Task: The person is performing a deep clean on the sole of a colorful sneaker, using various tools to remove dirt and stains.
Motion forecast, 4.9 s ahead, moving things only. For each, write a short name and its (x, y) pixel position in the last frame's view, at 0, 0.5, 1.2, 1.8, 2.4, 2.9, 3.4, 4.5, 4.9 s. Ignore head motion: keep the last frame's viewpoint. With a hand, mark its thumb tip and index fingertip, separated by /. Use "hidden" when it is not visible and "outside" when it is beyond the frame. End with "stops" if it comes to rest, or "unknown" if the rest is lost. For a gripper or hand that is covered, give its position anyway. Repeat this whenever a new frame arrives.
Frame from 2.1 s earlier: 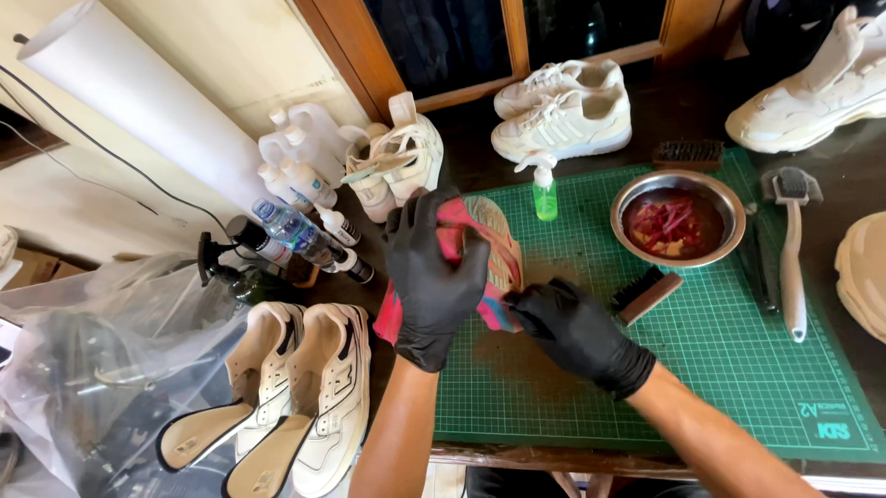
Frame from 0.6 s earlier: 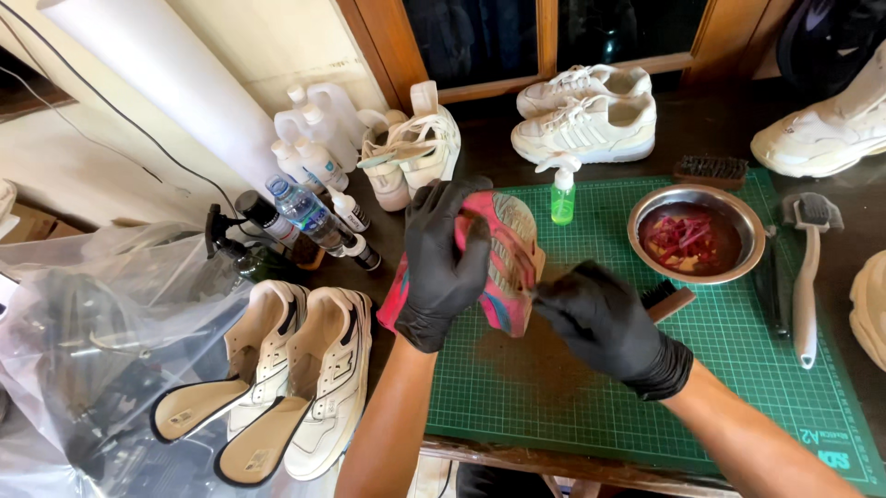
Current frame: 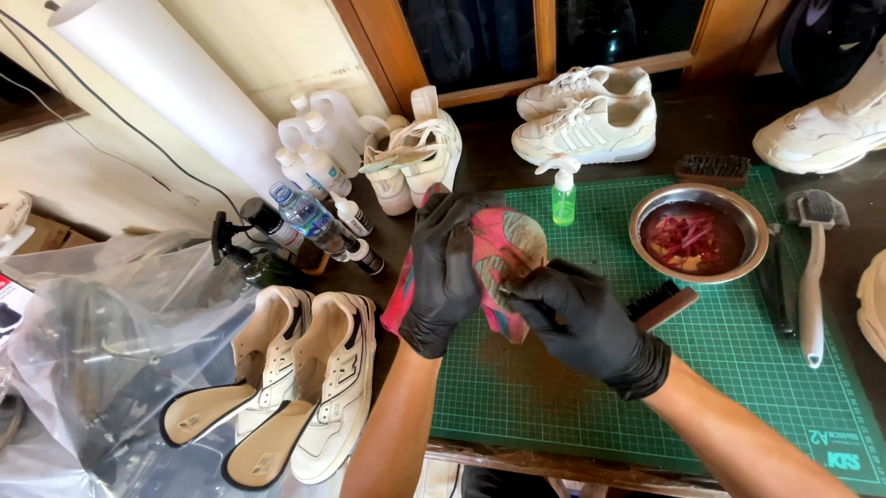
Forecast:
pink sneaker with grey tread: (501, 266) (502, 271) (494, 274) (487, 279) (495, 281) (495, 276) (493, 271) (473, 268) (466, 265)
small thin scraping pick: (504, 290) (510, 260) hidden hidden hidden hidden hidden (491, 256) (497, 269)
left hand: (459, 220)/(503, 196) (464, 226)/(509, 194) (466, 224)/(499, 207) (450, 232)/(482, 185) (453, 223)/(468, 160) (451, 219)/(472, 165) (458, 223)/(489, 195) (423, 221)/(463, 200) (441, 226)/(449, 202)
right hand: (511, 290)/(516, 286) (522, 270)/(531, 269) (493, 252)/(504, 254) (485, 225)/(495, 216) (496, 214)/(469, 192) (496, 215)/(486, 201) (500, 235)/(507, 231) (503, 256)/(509, 255) (500, 275)/(507, 276)

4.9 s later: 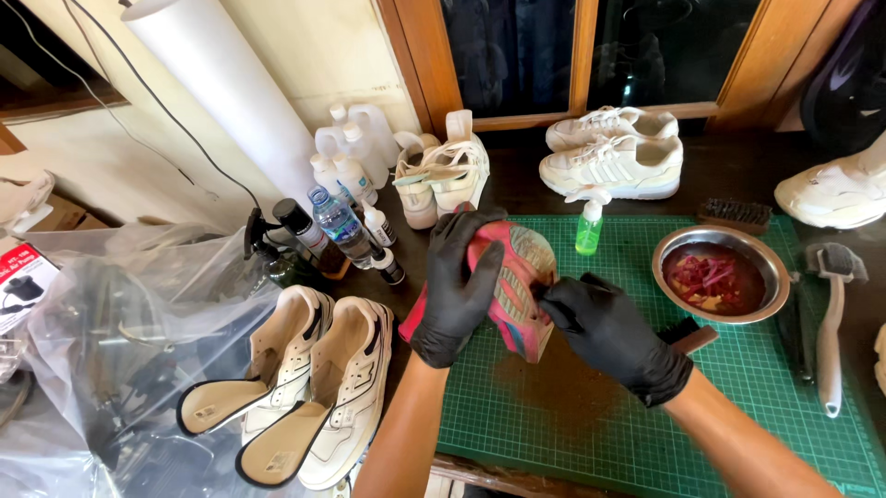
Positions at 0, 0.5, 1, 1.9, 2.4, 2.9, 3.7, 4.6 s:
pink sneaker with grey tread: (516, 285) (516, 290) (515, 290) (531, 290) (528, 291) (531, 296) (527, 297) (522, 296)
small thin scraping pick: (537, 293) (541, 303) (531, 293) (557, 300) (558, 293) (544, 284) (551, 262) (542, 252)
left hand: (497, 246)/(505, 225) (490, 241)/(506, 225) (482, 251)/(502, 231) (501, 247)/(519, 229) (497, 248)/(516, 228) (507, 258)/(524, 239) stops
right hand: (539, 299)/(546, 301) (544, 307)/(548, 308) (534, 298)/(544, 301) (564, 306)/(562, 300) (557, 299)/(563, 292) (559, 284)/(563, 280) (563, 267)/(566, 266) (548, 267)/(554, 271)

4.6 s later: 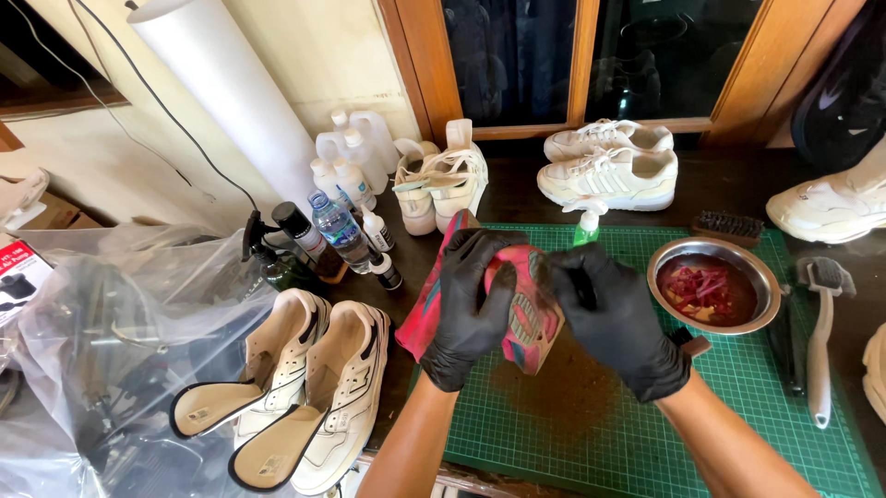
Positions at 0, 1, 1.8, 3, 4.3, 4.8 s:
pink sneaker with grey tread: (523, 302) (522, 299) (525, 297) (509, 287) (513, 306) (495, 302)
small thin scraping pick: (543, 259) (537, 251) hidden (534, 287) hidden (548, 293)
left hand: (504, 264)/(524, 246) (502, 262)/(520, 244) (498, 254)/(517, 238) (474, 251)/(491, 229) (475, 277)/(487, 256) (455, 263)/(475, 239)
right hand: (549, 273)/(555, 277) (544, 260)/(549, 261) (551, 265)/(557, 270) (547, 290)/(549, 294) (558, 288)/(557, 300) (554, 302)/(549, 289)

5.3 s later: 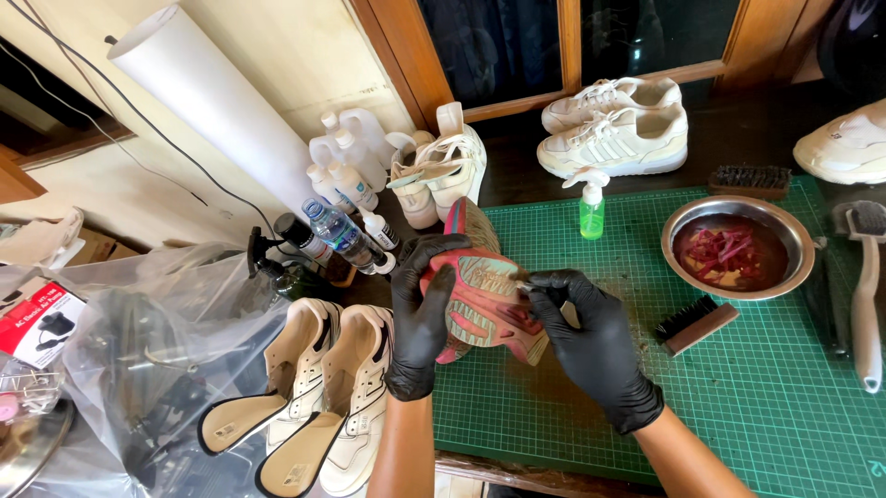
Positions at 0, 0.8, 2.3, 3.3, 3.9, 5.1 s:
pink sneaker with grey tread: (485, 302) (506, 305) (497, 301) (507, 298) (509, 301) (521, 309)
small thin scraping pick: (523, 285) (548, 271) (523, 293) (522, 289) (535, 293) (551, 284)
left hand: (449, 264)/(467, 241) (482, 267)/(494, 252) (469, 264)/(477, 250) (479, 258)/(490, 245) (485, 266)/(495, 250) (499, 275)/(511, 256)
right hand: (530, 287)/(527, 277) (546, 276)/(555, 275) (532, 289)/(540, 290) (533, 287)/(539, 288) (539, 284)/(545, 285) (559, 273)/(562, 283)

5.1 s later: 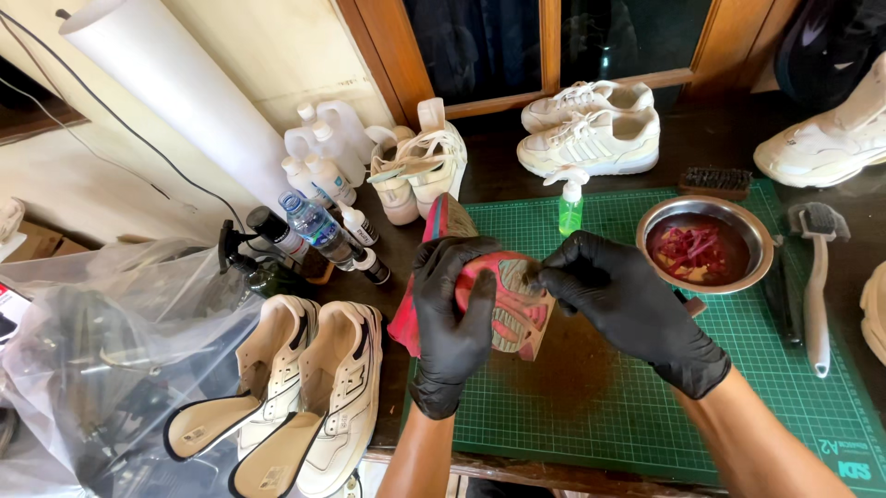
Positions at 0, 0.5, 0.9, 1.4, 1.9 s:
pink sneaker with grey tread: (507, 302) (509, 304) (495, 305) (486, 303) (478, 284)
small thin scraping pick: (534, 278) (534, 278) (539, 272) (514, 296) (550, 276)
left hand: (486, 268)/(498, 250) (485, 273)/(497, 252) (462, 271)/(469, 254) (449, 268)/(463, 248) (431, 241)/(450, 223)
right hand: (542, 267)/(544, 277) (545, 270)/(546, 273) (548, 265)/(550, 269) (523, 287)/(531, 288) (563, 274)/(556, 268)

